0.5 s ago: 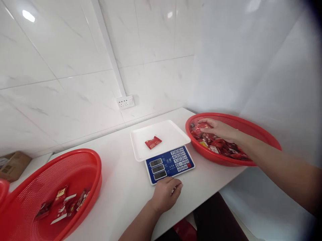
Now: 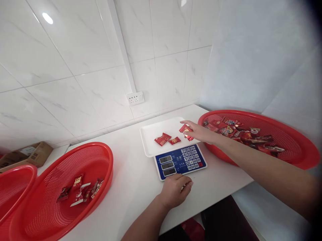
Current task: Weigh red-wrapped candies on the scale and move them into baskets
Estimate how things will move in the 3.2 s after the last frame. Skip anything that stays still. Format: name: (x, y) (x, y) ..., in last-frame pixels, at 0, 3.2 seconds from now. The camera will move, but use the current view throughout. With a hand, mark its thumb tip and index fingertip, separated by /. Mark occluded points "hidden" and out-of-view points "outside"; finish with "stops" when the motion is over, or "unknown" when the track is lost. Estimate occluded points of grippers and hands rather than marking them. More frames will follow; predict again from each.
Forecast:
red candy packet with gold lettering: (186, 131) (178, 135)
right hand: (183, 132)/(180, 123) (250, 127)/(253, 129)

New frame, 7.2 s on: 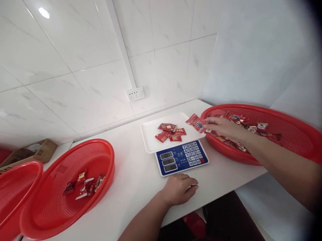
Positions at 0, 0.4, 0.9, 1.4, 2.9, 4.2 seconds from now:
small red candy with white label: hidden hidden (203, 176) (202, 179) (170, 143) (170, 143)
left hand: (196, 187)/(198, 185) (195, 187)/(197, 185) (198, 181)/(197, 180) (198, 180)/(193, 180) (192, 186)/(195, 184) (179, 139)/(176, 140)

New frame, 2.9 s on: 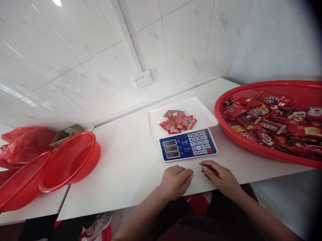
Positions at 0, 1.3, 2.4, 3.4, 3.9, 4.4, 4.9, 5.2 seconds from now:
red plastic basket: (69, 161) (69, 161) (69, 161) (90, 154) (108, 148) (112, 145) stops
plain red candy packet: (167, 125) (167, 125) (167, 125) (167, 125) (167, 125) (164, 123) (132, 124) hidden
small red candy with gold emblem: (179, 127) hidden (191, 147) (203, 174) stops
left hand: (189, 173)/(193, 171) (183, 127)/(180, 128) (190, 150)/(186, 147) (111, 148)/(99, 145) (141, 145)/(134, 139) (174, 130)/(174, 119) (136, 126)/(137, 121) (184, 125)/(177, 110)
right hand: (202, 167)/(199, 165) (200, 168)/(197, 167) (202, 172)/(198, 162) (199, 175)/(197, 171) (198, 175)/(197, 171) stops

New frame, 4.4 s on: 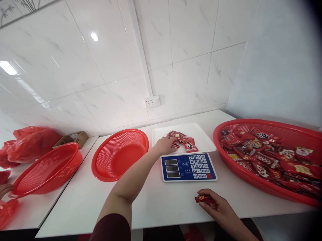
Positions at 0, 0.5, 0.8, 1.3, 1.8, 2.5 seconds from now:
red plastic basket: (121, 155) (121, 155) (121, 155) (121, 155) (121, 155) (108, 159)
plain red candy packet: (169, 142) (139, 137) hidden hidden hidden hidden
small red candy with gold emblem: (202, 198) (201, 198) (201, 198) (201, 197) (200, 195) (173, 142)
dark red packet with cream square: (177, 135) (177, 135) (180, 135) (183, 136) (155, 147) (108, 164)
red snack packet with black character: (190, 145) (190, 145) (190, 145) (186, 138) (134, 143) hidden
small orange-red candy: (212, 203) (212, 203) (211, 202) (211, 202) (211, 201) (184, 139)
left hand: (177, 149)/(178, 139) (143, 140)/(145, 136) (187, 146)/(181, 131) (187, 143)/(185, 136) (139, 145)/(135, 138) (127, 168)/(134, 162)
right hand: (199, 200)/(197, 195) (199, 200)/(196, 195) (199, 199)/(195, 194) (199, 199)/(196, 194) (199, 196)/(194, 191) (181, 138)/(180, 128)

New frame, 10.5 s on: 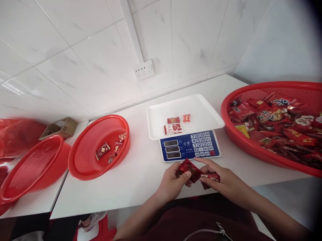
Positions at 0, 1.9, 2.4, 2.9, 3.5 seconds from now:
red candy packet with gold lettering: (189, 171) (161, 126) (161, 126) (161, 126) hidden
dark maroon candy packet: (210, 179) (189, 127) stops
left hand: (191, 171)/(190, 169) (201, 186)/(204, 183) (199, 181)/(202, 180) (208, 185)/(205, 165) (165, 126)/(168, 119)

